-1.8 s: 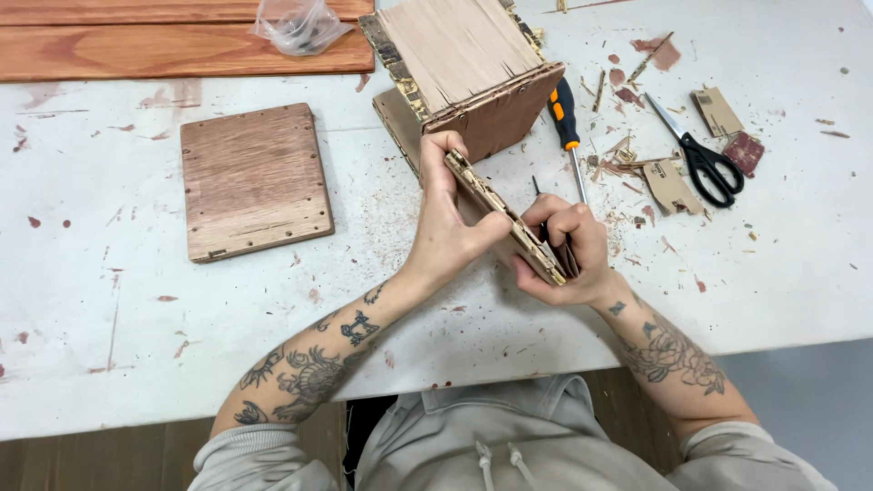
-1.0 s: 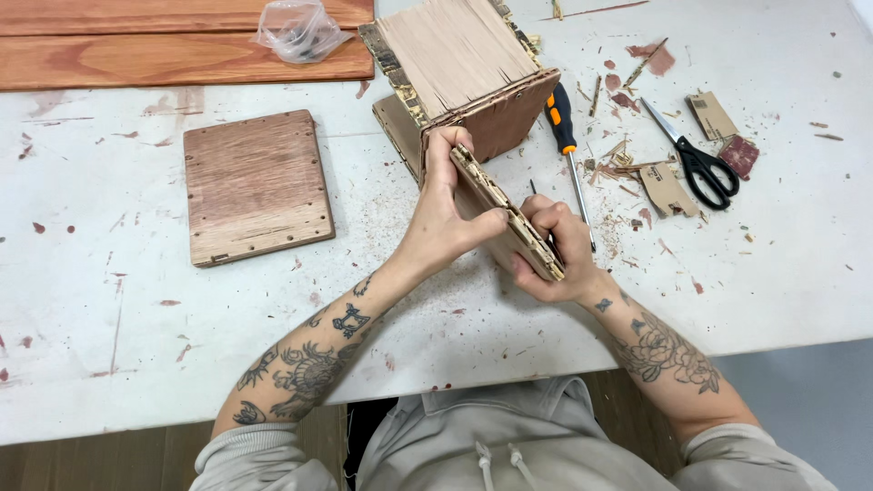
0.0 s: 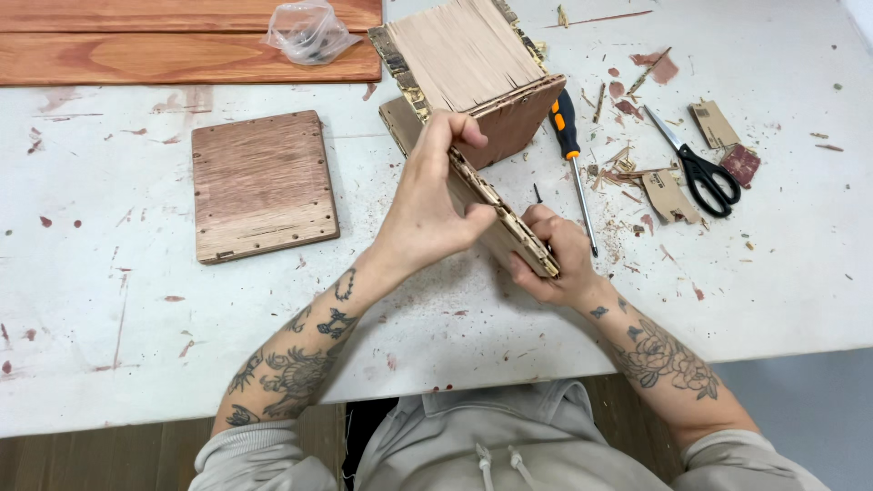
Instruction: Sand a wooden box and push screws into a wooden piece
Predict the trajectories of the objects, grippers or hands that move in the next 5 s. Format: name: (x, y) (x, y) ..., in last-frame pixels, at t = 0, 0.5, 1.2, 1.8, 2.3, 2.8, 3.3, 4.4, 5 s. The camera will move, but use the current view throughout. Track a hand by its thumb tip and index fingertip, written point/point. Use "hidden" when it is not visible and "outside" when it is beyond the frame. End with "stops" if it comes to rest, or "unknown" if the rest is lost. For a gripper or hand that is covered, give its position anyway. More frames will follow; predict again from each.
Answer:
light plywood panel with rough edges: (499, 218) (504, 217) (514, 228) (522, 221) (530, 240) (525, 250) (531, 249) (554, 195) (564, 175)
left hand: (472, 209)/(478, 142) (474, 201)/(466, 198) (485, 204)/(474, 207) (483, 215)/(483, 212) (533, 218)/(528, 202) (514, 214)/(520, 203) (496, 245)/(507, 204) (472, 187)/(473, 197) (532, 243)/(539, 231)
right hand: (509, 253)/(527, 249) (513, 241)/(530, 237) (511, 242)/(531, 235) (531, 225)/(546, 201) (548, 241)/(553, 214) (574, 241)/(577, 213) (584, 233)/(585, 207) (584, 230)/(595, 209) (576, 263)/(576, 246)

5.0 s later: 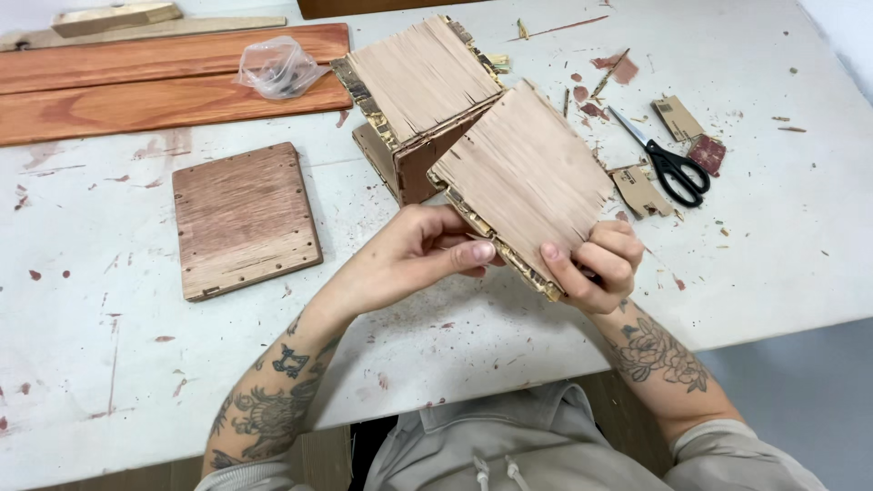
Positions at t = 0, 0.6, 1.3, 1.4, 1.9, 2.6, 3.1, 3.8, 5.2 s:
light plywood panel with rough edges: (522, 185) (531, 202) (541, 194) (543, 194) (549, 187) (546, 179) (542, 166) (578, 142) (553, 166)
left hand: (493, 254)/(504, 242) (481, 235)/(493, 245) (473, 227)/(491, 244) (476, 227)/(493, 243) (473, 229)/(497, 230) (491, 231)/(506, 201) (462, 213)/(456, 190) (471, 197)/(464, 150) (451, 174)/(439, 175)
right hand: (546, 268)/(545, 251) (506, 287)/(497, 274) (503, 275)/(498, 269) (503, 281)/(497, 271) (495, 276)/(491, 267) (517, 256)/(497, 249) (561, 179)/(559, 142) (605, 178)/(624, 146) (581, 196)/(602, 159)

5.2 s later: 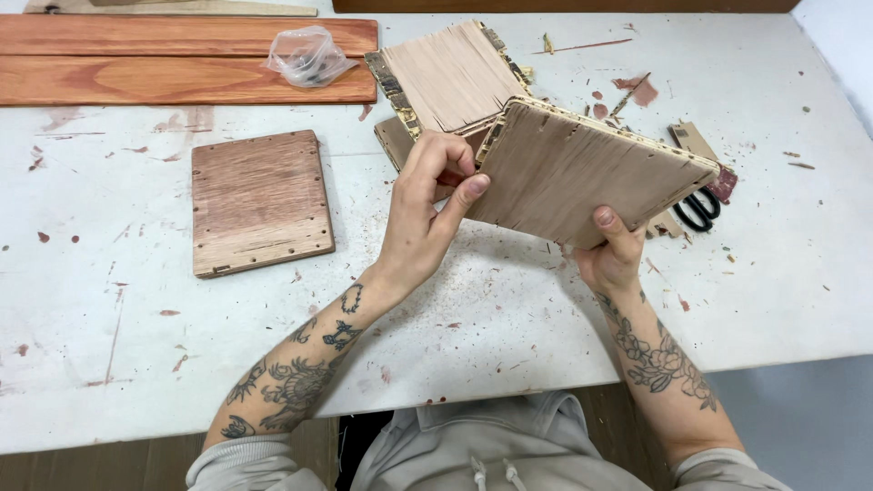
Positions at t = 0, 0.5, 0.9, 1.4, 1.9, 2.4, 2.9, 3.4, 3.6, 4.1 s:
light plywood panel with rough edges: (581, 175) (569, 176) (598, 158) (588, 166) (594, 167) (583, 169) (544, 139) (481, 222) (508, 251) (508, 265)
left hand: (485, 172)/(471, 172) (473, 174)/(463, 189) (465, 164)/(455, 162) (495, 199)/(499, 164) (494, 197)/(504, 173) (485, 190)/(484, 175) (481, 181)/(470, 141) (451, 219)/(449, 202) (469, 252)/(467, 238) (476, 273)/(472, 250)
right hand: (602, 207)/(626, 173) (597, 204)/(605, 170) (634, 189)/(626, 159) (623, 193)/(616, 161) (624, 199)/(622, 165) (612, 198)/(619, 165) (671, 180)/(588, 145) (544, 221)/(541, 205) (535, 204)/(540, 205) (526, 211)/(535, 212)

